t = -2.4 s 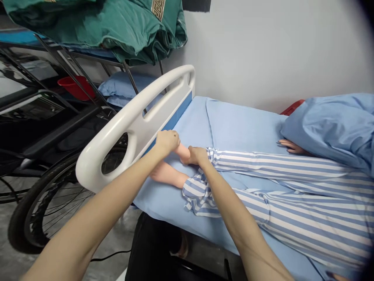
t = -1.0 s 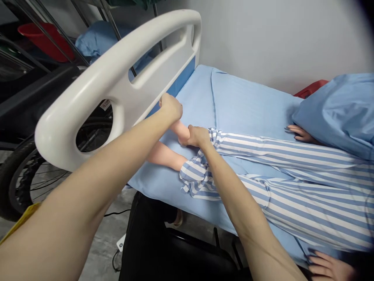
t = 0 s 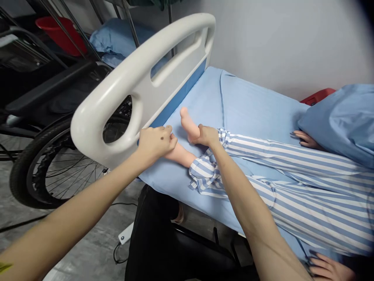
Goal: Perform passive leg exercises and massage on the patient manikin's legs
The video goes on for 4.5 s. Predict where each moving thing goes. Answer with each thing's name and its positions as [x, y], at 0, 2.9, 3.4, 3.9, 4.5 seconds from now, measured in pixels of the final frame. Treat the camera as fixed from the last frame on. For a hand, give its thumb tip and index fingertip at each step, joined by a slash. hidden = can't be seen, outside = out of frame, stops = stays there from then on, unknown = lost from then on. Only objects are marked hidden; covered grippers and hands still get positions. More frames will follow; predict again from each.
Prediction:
left hand: [170, 137]/[167, 136] [179, 135]/[175, 135] [171, 133]/[169, 135] [181, 137]/[177, 142] [175, 141]/[176, 140]

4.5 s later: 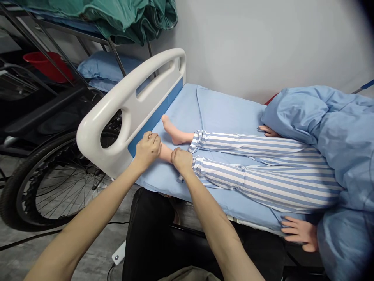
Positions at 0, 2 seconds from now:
right hand: [176, 151]/[178, 153] [175, 124]/[176, 131]

